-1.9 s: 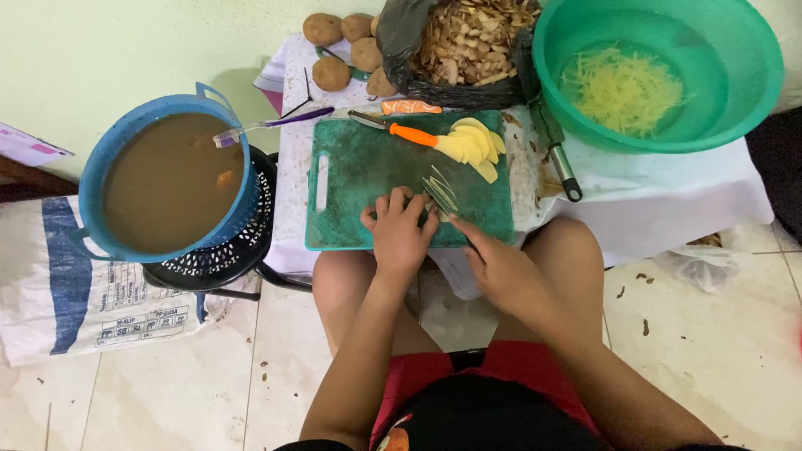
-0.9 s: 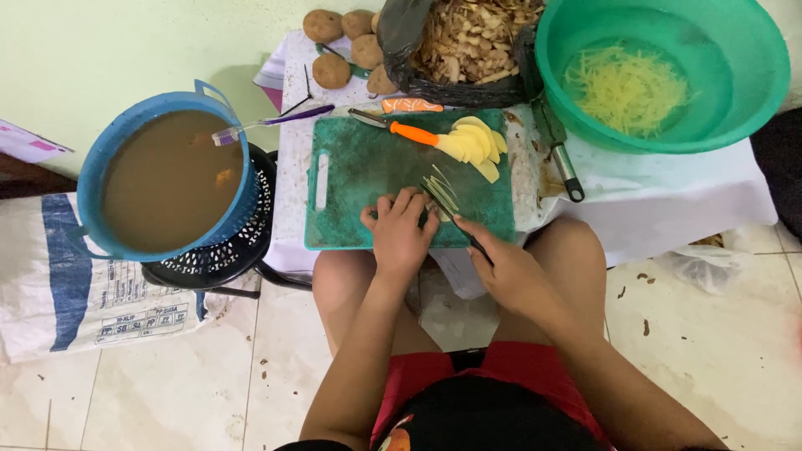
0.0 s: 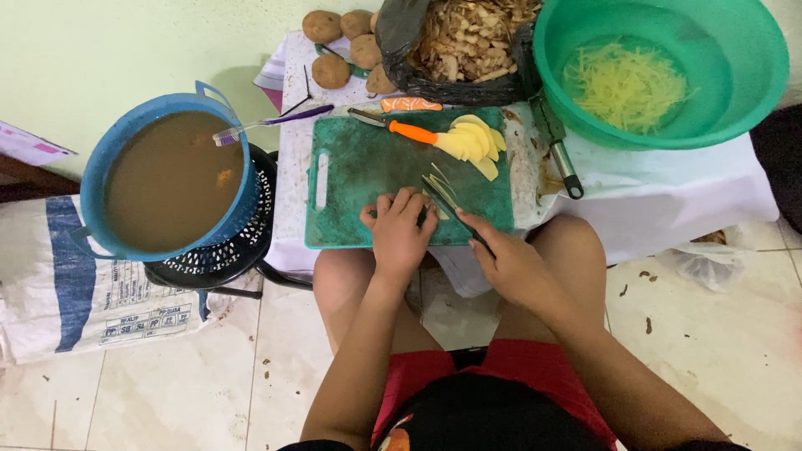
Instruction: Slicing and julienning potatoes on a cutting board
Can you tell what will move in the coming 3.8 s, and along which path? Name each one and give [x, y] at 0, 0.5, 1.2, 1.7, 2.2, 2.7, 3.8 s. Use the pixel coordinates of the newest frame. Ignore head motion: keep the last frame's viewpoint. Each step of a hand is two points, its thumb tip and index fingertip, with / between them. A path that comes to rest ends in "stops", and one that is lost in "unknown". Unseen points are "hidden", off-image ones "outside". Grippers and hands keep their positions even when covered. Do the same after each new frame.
black-handled kitchen knife: [459, 215] [456, 222] [461, 223] [454, 223] [472, 242] [460, 229] [455, 225]
right hand: [478, 242]/[465, 216] [475, 249]/[460, 221] [484, 250]/[465, 219] [476, 250]/[459, 221] [496, 274]/[480, 243] [478, 253]/[461, 222] [477, 251]/[458, 220]

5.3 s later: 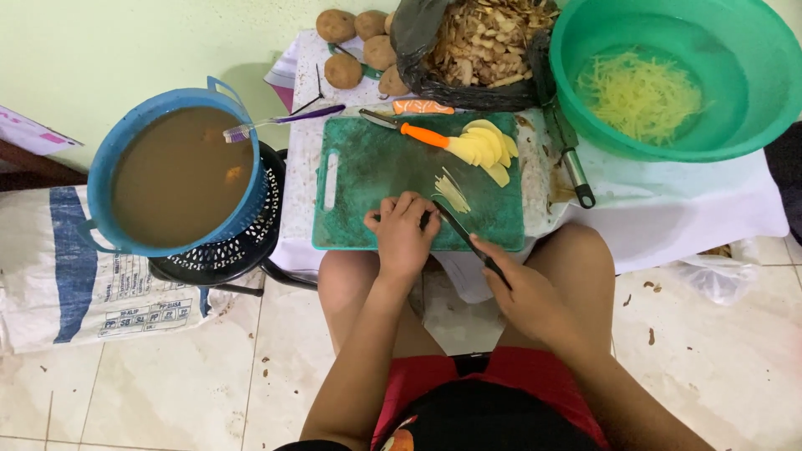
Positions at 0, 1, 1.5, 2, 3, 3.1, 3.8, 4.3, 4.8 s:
black-handled kitchen knife: [471, 242] [480, 242] [500, 233] [475, 245] [722, 84] [747, 70] [529, 192] [539, 197] [543, 202]
left hand: [436, 209]/[434, 212] [435, 208]/[433, 212] [446, 203]/[442, 200] [450, 197]/[447, 196] [428, 203]/[425, 190] [428, 202]/[425, 189] [441, 153]/[445, 142] [446, 138]/[445, 150] [456, 155]/[465, 155]
right hand: [490, 273]/[477, 241] [496, 270]/[481, 239] [510, 250]/[504, 221] [482, 249]/[479, 222] [727, 107]/[741, 92] [751, 99]/[773, 71] [534, 207]/[531, 193] [544, 210]/[542, 197] [547, 214]/[547, 199]

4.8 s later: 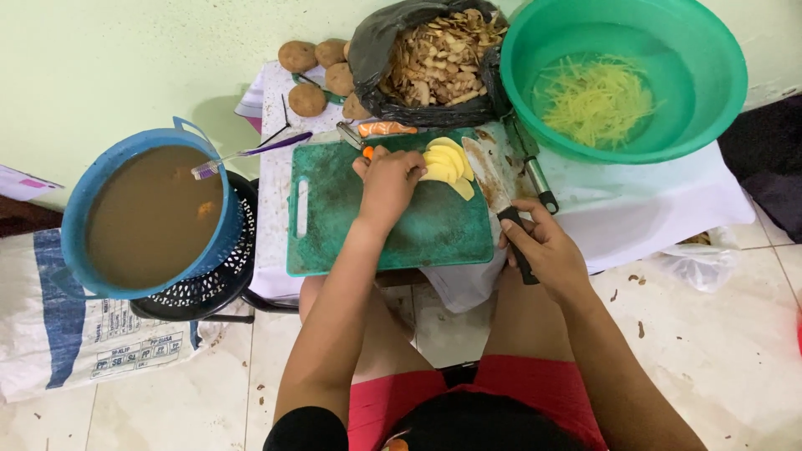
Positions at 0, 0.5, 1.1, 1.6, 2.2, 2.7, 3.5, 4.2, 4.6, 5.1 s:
black-handled kitchen knife: [505, 209] [490, 208] [484, 223] [471, 244] [467, 240] [459, 241] [449, 237] [442, 233] [456, 247] [442, 227]
thin potato slice: hidden [431, 166] [424, 167] [421, 226] [419, 215] stops
left hand: [421, 170]/[429, 169] [415, 160]/[416, 166] [409, 160]/[413, 162] [409, 224]/[412, 230] [404, 211]/[409, 202] [417, 223]/[419, 217] stops
right hand: [509, 221]/[509, 206] [499, 234]/[500, 213] [495, 243]/[493, 226] [486, 265]/[472, 244] [478, 254]/[467, 227] [472, 261]/[460, 230] [470, 270]/[451, 241] [456, 253]/[440, 225] [475, 275]/[460, 248] [459, 249]/[440, 221]

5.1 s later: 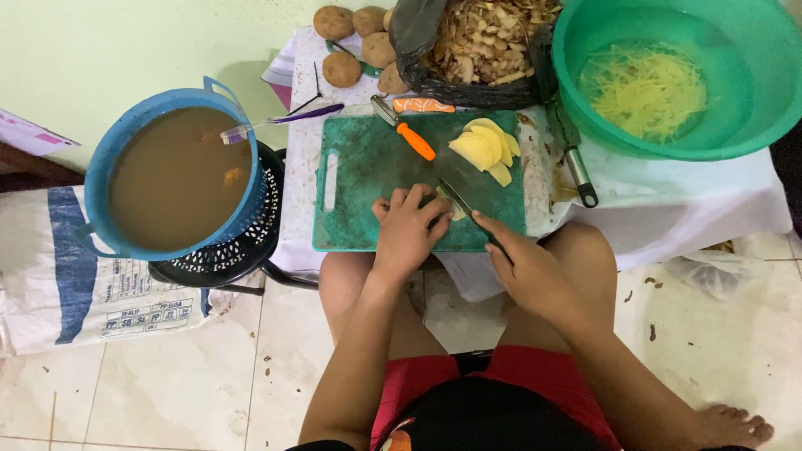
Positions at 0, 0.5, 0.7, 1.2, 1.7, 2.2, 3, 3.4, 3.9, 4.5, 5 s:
black-handled kitchen knife: [476, 219] [494, 248] [486, 235] [462, 209] [480, 224] [463, 213] [480, 221] [461, 213] [486, 244] [465, 218] [488, 237]
right hand: [493, 243]/[474, 212] [513, 279]/[497, 249] [501, 266]/[485, 234] [477, 234]/[462, 204] [497, 254]/[481, 224] [480, 237]/[464, 210] [494, 244]/[480, 216] [479, 242]/[464, 214] [506, 272]/[489, 242] [484, 244]/[468, 216] [503, 265]/[489, 237]

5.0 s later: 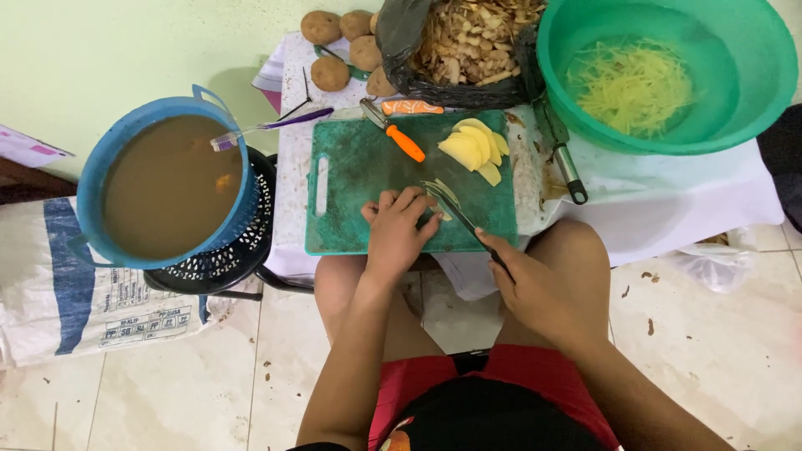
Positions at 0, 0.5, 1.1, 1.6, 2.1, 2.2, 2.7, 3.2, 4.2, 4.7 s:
black-handled kitchen knife: [479, 236] [463, 228] [478, 239] [457, 225] [480, 247] [476, 241] [458, 225] [470, 236] [484, 242] [458, 232]
left hand: [442, 214]/[439, 205] [441, 214]/[437, 205] [441, 213]/[438, 209] [442, 211]/[436, 211] [442, 211]/[436, 210] [442, 212]/[436, 210] [442, 214]/[437, 209] [436, 208]/[431, 211] [432, 206]/[428, 222] [433, 210]/[431, 221]
right hand: [494, 263]/[480, 235] [481, 258]/[466, 230] [499, 267]/[483, 241] [478, 256]/[461, 226] [500, 275]/[484, 246] [499, 272]/[482, 243] [478, 253]/[462, 225] [488, 267]/[474, 238] [501, 271]/[485, 242] [479, 261]/[461, 230]

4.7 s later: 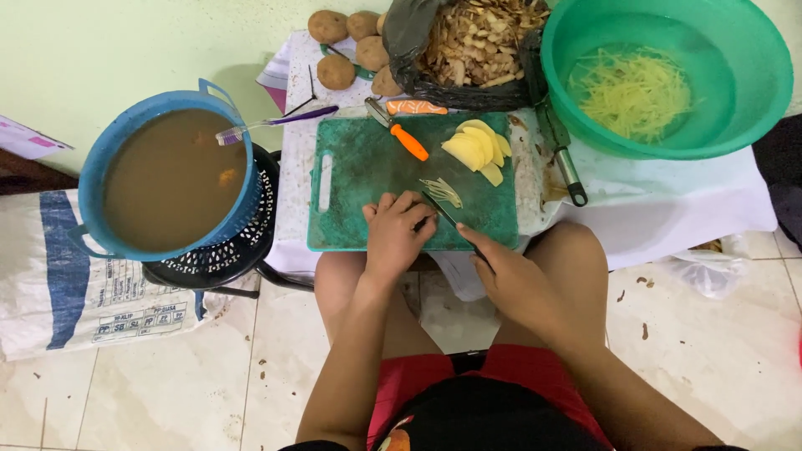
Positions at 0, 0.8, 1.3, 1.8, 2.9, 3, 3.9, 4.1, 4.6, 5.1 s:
black-handled kitchen knife: [459, 231] [505, 233] [480, 253] [519, 223] [640, 111] [617, 123] [526, 199] [503, 221] [471, 228] [472, 227]
thin potato slice: [442, 193] [442, 193] [444, 198] [484, 162] hidden hidden hidden hidden hidden hidden
half-moon potato slice: hidden hidden hidden hidden [458, 154] [461, 155] [439, 174] [436, 198] [441, 212] [441, 207]
left hand: [434, 208]/[432, 219] [437, 198]/[424, 222] [434, 221]/[439, 208] [431, 209]/[421, 184] [451, 186]/[450, 164] [459, 178]/[458, 157] [428, 176]/[423, 165] [428, 210]/[421, 196] [440, 225]/[438, 205] [439, 215]/[438, 205]
right hand: [479, 260]/[461, 229] [511, 245]/[501, 217] [481, 262]/[475, 231] [523, 229]/[519, 200] [641, 139]/[647, 112] [615, 148]/[620, 122] [530, 220]/[531, 201] [513, 241]/[507, 225] [482, 246]/[472, 218] [482, 245]/[469, 215]

